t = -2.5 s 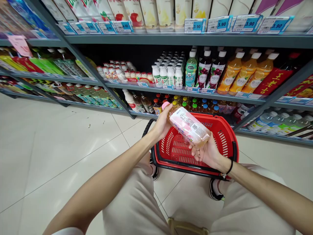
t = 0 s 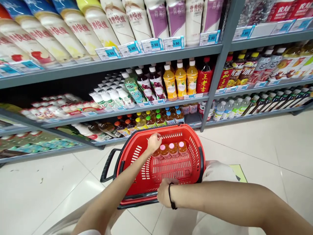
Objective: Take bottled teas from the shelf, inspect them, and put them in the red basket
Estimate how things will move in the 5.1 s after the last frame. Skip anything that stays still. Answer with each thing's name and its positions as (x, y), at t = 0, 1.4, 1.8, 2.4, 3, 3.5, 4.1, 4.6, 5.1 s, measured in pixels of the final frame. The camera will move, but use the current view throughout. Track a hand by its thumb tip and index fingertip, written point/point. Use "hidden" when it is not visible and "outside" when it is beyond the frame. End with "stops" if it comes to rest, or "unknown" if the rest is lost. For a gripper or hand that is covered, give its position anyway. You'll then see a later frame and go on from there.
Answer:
blue-capped jasmine tea bottle: (179, 117) (182, 116) (171, 116) (132, 185) (151, 145) (143, 158) (134, 157) (141, 154) (141, 158)
left hand: (160, 138)/(160, 136) (179, 112)/(175, 115) (169, 110)/(165, 113) (96, 152)/(103, 148) (145, 159)/(146, 139) (140, 162)/(142, 147) (121, 157)/(136, 141) (133, 152)/(133, 135) (136, 163)/(133, 145)

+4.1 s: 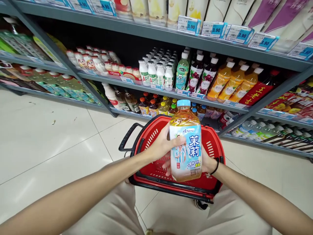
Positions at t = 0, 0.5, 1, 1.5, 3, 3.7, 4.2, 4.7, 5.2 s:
blue-capped jasmine tea bottle: (185, 144) (183, 142) (183, 147) (183, 147) (178, 146) (183, 150) stops
left hand: (188, 141)/(187, 128) (189, 138)/(182, 121) (190, 152)/(184, 131) (190, 150)/(182, 128) (182, 155)/(186, 132) (186, 163)/(189, 143) stops
right hand: (189, 136)/(173, 144) (189, 134)/(179, 138) (189, 138)/(180, 146) unknown

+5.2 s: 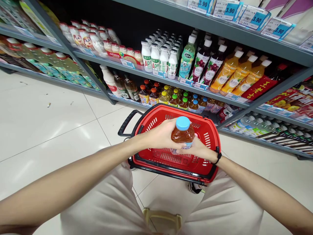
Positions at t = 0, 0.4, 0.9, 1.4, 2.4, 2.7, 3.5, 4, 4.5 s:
blue-capped jasmine tea bottle: (182, 135) (182, 135) (182, 135) (182, 135) (180, 129) (186, 126) (173, 124) (172, 130) (177, 141)
right hand: (176, 155)/(175, 139) (176, 154)/(175, 138) (175, 155)/(174, 137) (176, 155)/(174, 138) (190, 127)/(183, 139) (198, 125)/(176, 138) (181, 139)/(182, 125) (175, 157)/(181, 130) (182, 131)/(166, 149)

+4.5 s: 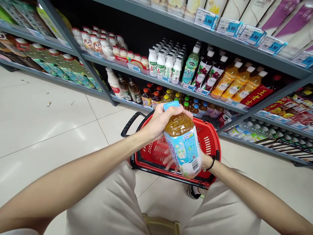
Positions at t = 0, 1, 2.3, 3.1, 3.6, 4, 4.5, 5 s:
blue-capped jasmine tea bottle: (182, 142) (174, 129) (176, 128) (179, 129) (171, 131) (172, 133) (174, 137) (187, 147)
left hand: (184, 108)/(183, 115) (160, 94)/(172, 100) (153, 94)/(166, 96) (169, 98)/(172, 99) (167, 99)/(165, 103) (172, 103)/(171, 109) (185, 122)/(178, 121) (196, 128)/(187, 129)
right hand: (186, 133)/(170, 150) (193, 134)/(183, 131) (195, 137)/(192, 129) (195, 136)/(177, 144) (181, 146)/(176, 138) (177, 151)/(175, 141) (171, 162)/(171, 140) (182, 155)/(181, 145)

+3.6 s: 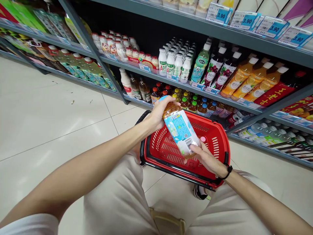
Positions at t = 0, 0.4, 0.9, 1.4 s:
blue-capped jasmine tea bottle: (180, 129) (180, 131) (182, 136) (195, 146)
left hand: (177, 98)/(175, 102) (182, 102)/(180, 108) (195, 121)/(187, 120) (205, 127)/(195, 128)
right hand: (189, 145)/(184, 137) (185, 149)/(183, 140) (179, 160)/(179, 139) (190, 154)/(189, 144)

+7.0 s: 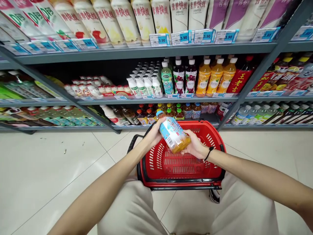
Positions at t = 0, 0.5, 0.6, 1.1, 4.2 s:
blue-capped jasmine tea bottle: (173, 133) (178, 135) (179, 134) (182, 135) (205, 155)
left hand: (167, 117)/(169, 119) (173, 121)/(178, 119) (175, 123)/(179, 118) (179, 134)/(180, 119) (208, 175)/(221, 156)
right hand: (183, 130)/(173, 137) (180, 132)/(171, 139) (180, 137)/(174, 138) (184, 142)/(180, 136) unknown

